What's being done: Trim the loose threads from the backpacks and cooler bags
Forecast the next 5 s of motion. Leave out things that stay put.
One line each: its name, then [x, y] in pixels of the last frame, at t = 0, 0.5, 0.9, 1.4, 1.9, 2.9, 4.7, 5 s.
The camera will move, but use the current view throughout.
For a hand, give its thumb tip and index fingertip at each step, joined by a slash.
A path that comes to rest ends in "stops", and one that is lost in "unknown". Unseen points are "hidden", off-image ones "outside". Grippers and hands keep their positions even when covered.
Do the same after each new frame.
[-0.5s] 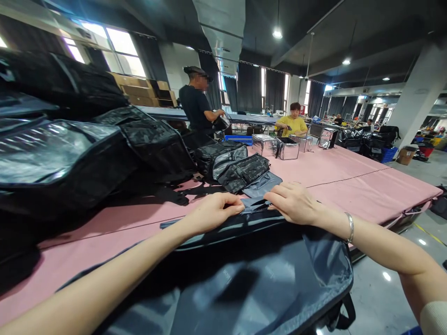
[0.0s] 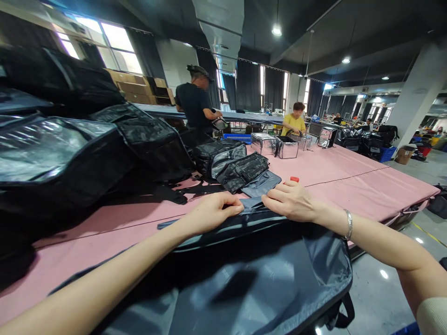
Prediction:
camouflage backpack with gray lining: [244, 268] [244, 269] [242, 266] [242, 271] [244, 272] [242, 264] [248, 224] [247, 229]
black thread snips with red tie: [261, 204] [261, 204] [260, 209] [253, 210] [254, 212] [278, 203] [296, 251] [292, 258]
left hand: [245, 209]/[240, 216] [245, 208]/[238, 218] [245, 210]/[237, 220] [244, 214]/[234, 226] [243, 212]/[241, 220] [256, 209]/[254, 212] unknown
right hand: [270, 200]/[268, 203] [270, 202]/[271, 205] [269, 204]/[267, 205] [256, 215]/[254, 208] [260, 210]/[258, 208] [278, 204]/[281, 201] [289, 248]/[287, 251] [284, 256]/[286, 268]

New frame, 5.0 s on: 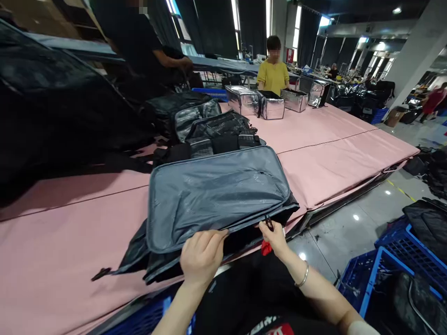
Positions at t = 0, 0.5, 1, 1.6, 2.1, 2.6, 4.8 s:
black thread snips with red tie: [269, 224] [268, 219] [258, 239] [258, 237] [263, 233] [262, 236] hidden
left hand: [223, 234]/[227, 234] [238, 240]/[240, 240] [241, 235]/[240, 237] [242, 235]/[240, 237] [242, 235]/[239, 237] [243, 235]/[240, 237] [224, 244]/[223, 243]
right hand: [260, 224]/[262, 233] [256, 219]/[262, 232] [256, 244]/[256, 241] [255, 241]/[253, 239] [260, 236]/[259, 234] [261, 238]/[259, 237] unknown

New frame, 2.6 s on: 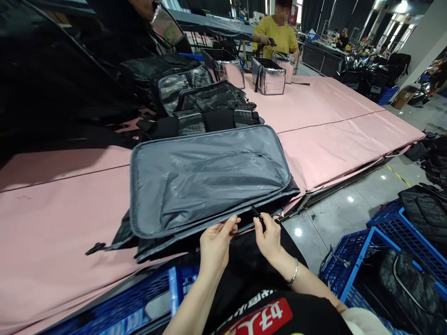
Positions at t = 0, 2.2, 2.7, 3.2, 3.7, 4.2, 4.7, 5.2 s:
camouflage backpack with gray lining: [206, 184] [203, 185] [205, 181] [208, 180] [203, 183] [196, 185] stops
black thread snips with red tie: [259, 218] hidden hidden hidden [252, 216] [242, 208] [236, 210] [233, 212]
left hand: [239, 218]/[236, 219] [218, 227]/[219, 224] [203, 213]/[209, 223] [214, 214]/[213, 223] [217, 213]/[211, 223] [214, 219]/[207, 227] stops

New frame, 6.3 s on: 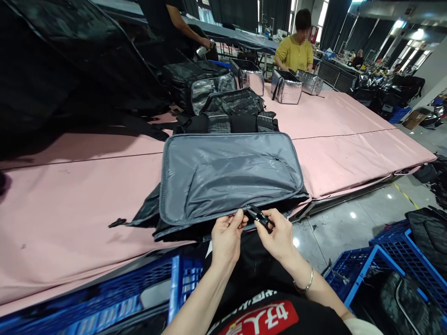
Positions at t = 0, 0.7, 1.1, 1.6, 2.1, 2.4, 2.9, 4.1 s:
black thread snips with red tie: [260, 218] [260, 219] [262, 217] [256, 218] [261, 216] [273, 211] [260, 218] [286, 214]
left hand: [245, 211]/[240, 212] [246, 211]/[241, 213] [241, 203]/[238, 210] [241, 205]/[237, 213] [242, 206]/[240, 214] [241, 206]/[238, 214] [241, 206]/[237, 217] [234, 207]/[233, 219]
right hand: [259, 223]/[260, 217] [260, 225]/[262, 218] [262, 223]/[263, 217] [256, 225]/[257, 218] [260, 222]/[262, 217] [270, 217]/[272, 214] [259, 223]/[259, 218] [279, 216]/[282, 213]

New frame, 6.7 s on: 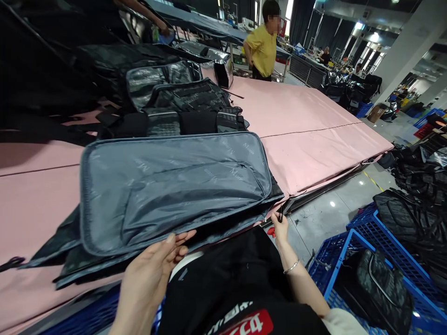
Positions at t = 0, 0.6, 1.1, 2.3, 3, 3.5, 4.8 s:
camouflage backpack with gray lining: [175, 195] [180, 191] [173, 190] [185, 190] [165, 202] [153, 203] [174, 201]
black thread snips with red tie: hidden [273, 216] [270, 218] [269, 229] [270, 232] [266, 246] [283, 235]
left hand: [184, 232]/[186, 235] [159, 280]/[159, 276] [235, 238]/[238, 236] [150, 281]/[154, 279] [135, 290]/[124, 302] [248, 257]/[250, 249] [215, 273]/[217, 268]

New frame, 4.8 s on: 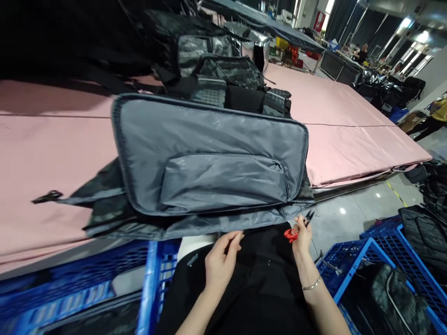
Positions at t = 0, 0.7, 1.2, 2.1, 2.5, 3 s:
camouflage backpack with gray lining: [210, 158] [229, 170] [225, 216] [252, 210] [246, 215] [245, 210]
black thread snips with red tie: [307, 220] [308, 199] [304, 212] [335, 198] [338, 200] [244, 250]
left hand: [238, 239]/[239, 235] [133, 220]/[136, 212] [146, 242]/[148, 237] unknown
right hand: [303, 214]/[301, 221] [299, 200]/[303, 208] [294, 217]/[295, 212] [325, 198]/[324, 198] [329, 197]/[325, 197] [235, 265]/[241, 253]

